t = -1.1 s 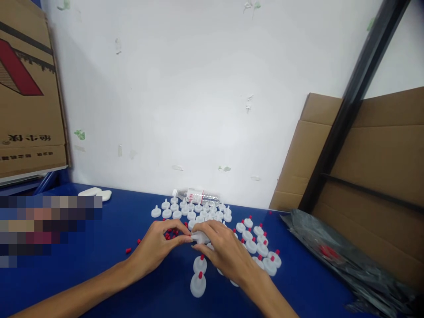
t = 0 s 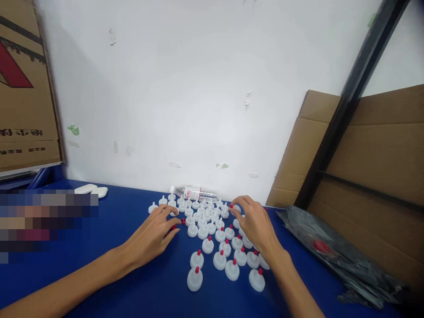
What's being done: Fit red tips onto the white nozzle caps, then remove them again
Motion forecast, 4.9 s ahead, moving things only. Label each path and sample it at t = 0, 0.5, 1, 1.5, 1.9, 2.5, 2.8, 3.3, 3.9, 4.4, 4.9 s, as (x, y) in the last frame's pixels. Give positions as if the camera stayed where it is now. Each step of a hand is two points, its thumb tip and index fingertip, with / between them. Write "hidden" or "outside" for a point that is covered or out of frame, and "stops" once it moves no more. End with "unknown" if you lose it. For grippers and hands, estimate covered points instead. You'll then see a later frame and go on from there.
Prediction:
white nozzle cap: (237, 210) (235, 221) hidden hidden hidden (237, 221) stops
white nozzle cap: hidden hidden hidden hidden (213, 214) (204, 218) (201, 219) (195, 230) (192, 225) (192, 230) (234, 189)
small red tip: (231, 208) (232, 218) hidden hidden hidden (239, 215) stops
small red tip: hidden hidden hidden hidden (183, 223) (183, 226) (185, 227) (185, 230) (184, 226) (184, 230) (228, 190)
left hand: (178, 227)/(182, 225) (175, 227)/(175, 234) (175, 228)/(178, 233) (180, 232)/(184, 235) (178, 227)/(186, 228) (181, 229)/(192, 227) (183, 229)/(195, 223) (185, 233)/(190, 229) (185, 227)/(186, 228) (184, 227)/(182, 242) (179, 221)/(184, 225)
right hand: (234, 208)/(232, 207) (232, 217)/(231, 218) (229, 208)/(227, 211) (225, 209)/(223, 215) (215, 216)/(208, 216) (205, 221)/(198, 220) (206, 220)/(198, 218) (187, 242)/(188, 226) (189, 237)/(185, 216) (187, 240)/(187, 219) (231, 193)/(229, 190)

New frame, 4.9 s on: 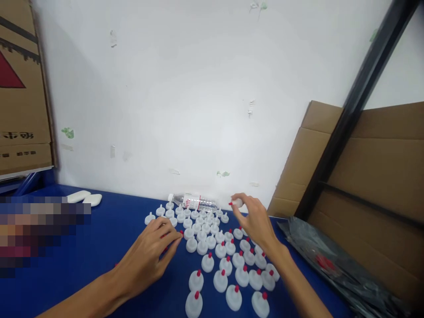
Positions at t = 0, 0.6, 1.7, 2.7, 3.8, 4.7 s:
white nozzle cap: (237, 203) (241, 219) hidden hidden hidden hidden
white nozzle cap: hidden hidden hidden (191, 239) (188, 239) (206, 227)
small red tip: (231, 203) (241, 214) hidden hidden hidden hidden
small red tip: hidden hidden (175, 233) (180, 238) (180, 237) (199, 224)
left hand: (179, 240)/(184, 244) (177, 238)/(181, 241) (170, 241)/(173, 246) (178, 237)/(183, 237) (179, 236)/(187, 237) (178, 235)/(189, 229)
right hand: (234, 207)/(231, 203) (239, 215)/(240, 218) (223, 217)/(219, 220) (194, 246)/(190, 235) (187, 254)/(183, 231) (210, 233)/(199, 224)

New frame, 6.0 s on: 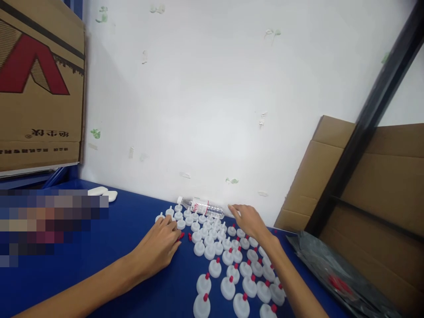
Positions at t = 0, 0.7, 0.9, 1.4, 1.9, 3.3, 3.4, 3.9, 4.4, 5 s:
white nozzle cap: hidden (211, 245) (211, 241) (202, 247) (202, 247) (251, 229) hidden hidden hidden hidden
small red tip: (182, 235) (182, 237) (183, 234) (194, 238) (194, 243) hidden hidden hidden hidden hidden
left hand: (179, 238)/(178, 243) (180, 240)/(179, 247) (184, 233)/(183, 240) (196, 235)/(199, 240) (197, 241)/(198, 252) (180, 242)/(178, 248) (179, 243)/(178, 247) (181, 245)/(179, 250) (184, 243)/(182, 246) (187, 238)/(192, 242)
right hand: (231, 206)/(230, 213) (209, 249)/(204, 242) (211, 246)/(204, 236) (200, 258)/(195, 241) (202, 256)/(196, 248) (249, 223)/(246, 229) (247, 225)/(247, 237) (239, 222)/(235, 226) (226, 233)/(219, 232) (229, 228)/(230, 240)

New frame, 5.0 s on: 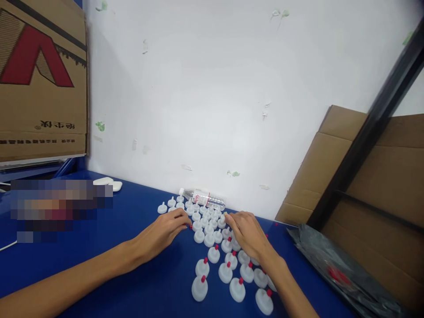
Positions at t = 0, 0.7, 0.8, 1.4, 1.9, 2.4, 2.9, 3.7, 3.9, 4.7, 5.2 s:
white nozzle cap: hidden (228, 217) (224, 220) (200, 237) (202, 235) (200, 236) (199, 231) (232, 214) (234, 219) hidden hidden
small red tip: (190, 226) (190, 223) (190, 226) (193, 235) (193, 235) (193, 235) (193, 234) (225, 213) (228, 213) hidden hidden
left hand: (187, 225)/(192, 229) (192, 228)/(195, 224) (193, 232)/(194, 224) (196, 237)/(197, 237) (195, 234)/(197, 234) (194, 231)/(195, 234) (192, 227)/(188, 247) (185, 226)/(187, 226) (186, 231)/(191, 227) (184, 233)/(194, 229) (187, 231)/(187, 237)
right hand: (227, 217)/(228, 229) (228, 219)/(226, 216) (222, 221)/(219, 219) (195, 244)/(194, 234) (197, 240)/(199, 230) (196, 243)/(195, 231) (200, 242)/(197, 226) (228, 215)/(226, 213) (230, 215)/(230, 215) (223, 222)/(218, 221) (221, 221)/(225, 216)

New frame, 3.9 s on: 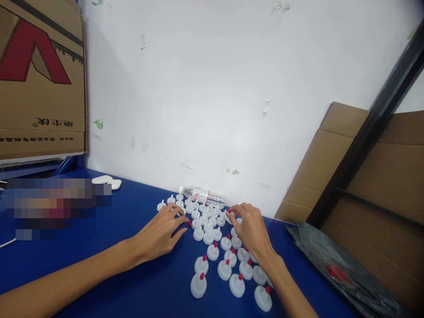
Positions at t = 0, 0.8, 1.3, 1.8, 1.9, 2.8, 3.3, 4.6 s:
white nozzle cap: hidden hidden (228, 218) (203, 234) (204, 235) (198, 229) (205, 220) hidden
small red tip: hidden hidden (185, 228) (196, 228) (195, 229) (191, 230) (197, 222) hidden
left hand: (185, 229)/(190, 224) (184, 230)/(194, 226) (186, 229)/(186, 234) (194, 231)/(201, 228) (195, 234)/(202, 232) (193, 229)/(187, 245) (196, 225)/(197, 231) (187, 227)/(187, 231)
right hand: (229, 213)/(229, 213) (223, 220)/(217, 219) (221, 219)/(224, 214) (202, 243)/(198, 209) (200, 245)/(197, 209) (198, 238)/(194, 223) (206, 226)/(199, 220) (224, 213)/(221, 212)

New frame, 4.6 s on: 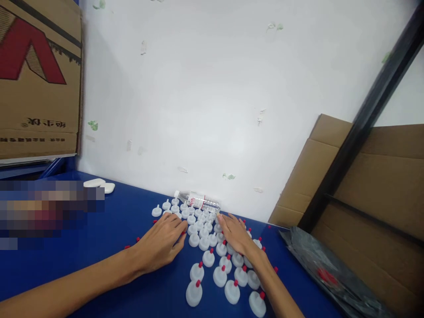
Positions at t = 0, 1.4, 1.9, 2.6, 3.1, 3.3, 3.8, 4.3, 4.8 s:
white nozzle cap: hidden (198, 238) (197, 234) (224, 216) hidden hidden hidden hidden hidden
white nozzle cap: hidden hidden hidden hidden hidden hidden (212, 220) (205, 227) (200, 231)
small red tip: hidden (189, 231) (189, 230) (221, 209) hidden hidden hidden hidden hidden
left hand: (184, 233)/(184, 237) (189, 232)/(191, 234) (189, 229)/(189, 237) (180, 231)/(183, 232) (181, 234)/(185, 235) (180, 235)/(186, 237) (184, 228)/(189, 230) (187, 228)/(195, 225) (189, 230)/(195, 230)
right hand: (220, 219)/(217, 217) (198, 243)/(190, 228) (196, 241)/(193, 237) (221, 211)/(223, 224) (218, 214)/(222, 232) (220, 212)/(221, 228) (213, 219)/(210, 227) (206, 235)/(199, 220) (202, 237)/(194, 229)

